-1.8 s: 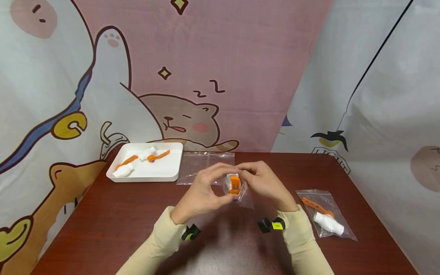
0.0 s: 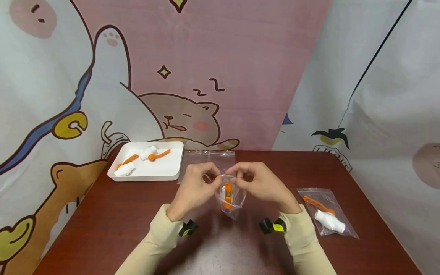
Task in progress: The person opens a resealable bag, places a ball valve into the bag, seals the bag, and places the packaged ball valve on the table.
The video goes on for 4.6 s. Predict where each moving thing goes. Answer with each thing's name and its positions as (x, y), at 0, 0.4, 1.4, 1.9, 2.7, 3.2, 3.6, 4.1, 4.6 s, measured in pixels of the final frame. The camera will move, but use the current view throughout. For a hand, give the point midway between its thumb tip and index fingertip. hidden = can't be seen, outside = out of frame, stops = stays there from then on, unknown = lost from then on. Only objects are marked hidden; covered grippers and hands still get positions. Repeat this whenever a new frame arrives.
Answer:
white ball valve with orange handle: (228, 196) (215, 193) (226, 196) (228, 202) (223, 192) (223, 190) (221, 192) (222, 198) (222, 199)
clear resealable bag: (230, 197) (221, 189) (225, 193) (228, 196) (227, 186) (226, 184) (225, 184) (224, 193) (224, 194)
left hand: (225, 179) (215, 173) (214, 175) (209, 184) (218, 171) (217, 170) (220, 171) (230, 176) (232, 179)
right hand: (235, 179) (240, 188) (244, 185) (247, 183) (251, 174) (250, 174) (251, 173) (235, 178) (233, 182)

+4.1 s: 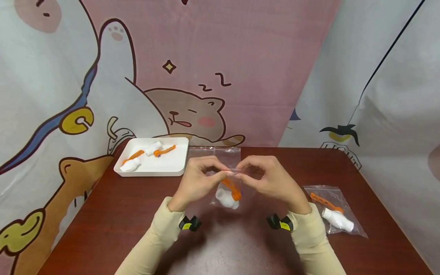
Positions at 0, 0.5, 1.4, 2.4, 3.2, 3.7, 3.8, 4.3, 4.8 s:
left hand: (236, 174) (238, 177) (238, 177) (239, 176) (233, 172) (230, 170) (230, 170) (228, 169) (226, 169)
right hand: (241, 176) (239, 180) (241, 179) (244, 178) (249, 175) (255, 173) (256, 173) (259, 173) (264, 174)

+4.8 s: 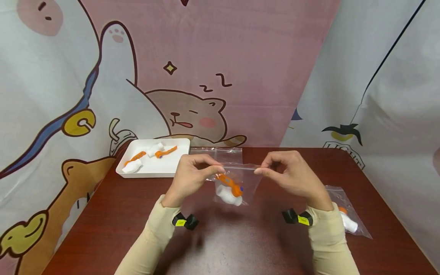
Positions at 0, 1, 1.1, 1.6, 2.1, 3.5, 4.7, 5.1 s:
white ball valve with orange handle: (230, 192) (232, 199) (231, 198) (229, 195) (224, 191) (221, 191) (257, 189) (276, 196)
clear resealable bag: (235, 183) (236, 194) (235, 193) (235, 190) (229, 186) (217, 192) (259, 183) (280, 189)
left hand: (228, 169) (241, 179) (241, 179) (234, 173) (227, 167) (222, 161) (199, 156) (185, 166)
right hand: (265, 174) (243, 181) (243, 182) (248, 179) (255, 176) (238, 176) (270, 163) (288, 172)

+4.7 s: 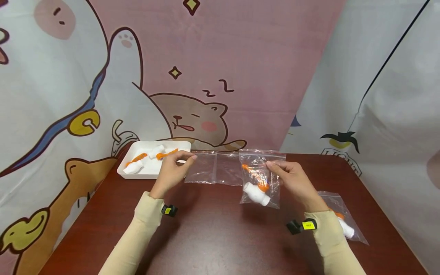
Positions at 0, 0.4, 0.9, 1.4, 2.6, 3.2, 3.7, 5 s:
white ball valve with orange handle: (257, 191) (276, 199) (293, 216) (298, 222) stops
clear resealable bag: (262, 180) (281, 187) (294, 205) (299, 212) (296, 210) stops
left hand: (200, 158) (186, 168) (185, 175) stops
right hand: (269, 167) (287, 176) (300, 190) (302, 199) (306, 191) (272, 178) (245, 173) (237, 183)

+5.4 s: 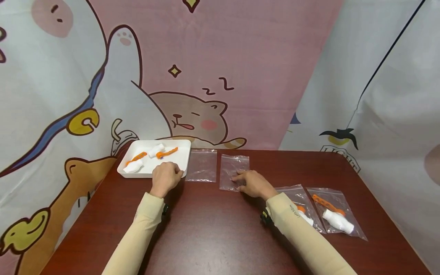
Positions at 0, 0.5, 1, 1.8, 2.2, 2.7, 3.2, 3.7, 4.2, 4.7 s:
clear resealable bag: (234, 173) (234, 173) (235, 173) (235, 174) (236, 175) (236, 173) (238, 172) (242, 175) (237, 186) (235, 191)
left hand: (186, 173) (186, 173) (185, 174) (186, 174) (185, 175) (186, 174) (186, 174) (195, 169) (221, 168) (230, 179)
right hand: (240, 184) (243, 165) (249, 164) (247, 166) (251, 164) (253, 160) (254, 156) (254, 159) (244, 170) (240, 174)

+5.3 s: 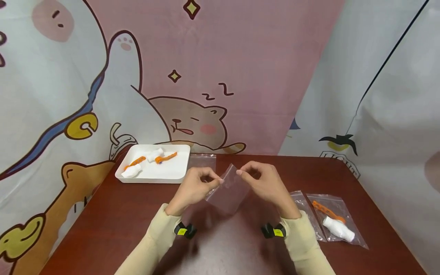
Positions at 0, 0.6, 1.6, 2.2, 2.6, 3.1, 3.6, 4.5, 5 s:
right hand: (242, 174) (228, 186) (231, 186) (232, 186) (231, 185) (232, 188) (233, 188) (233, 189) (239, 188)

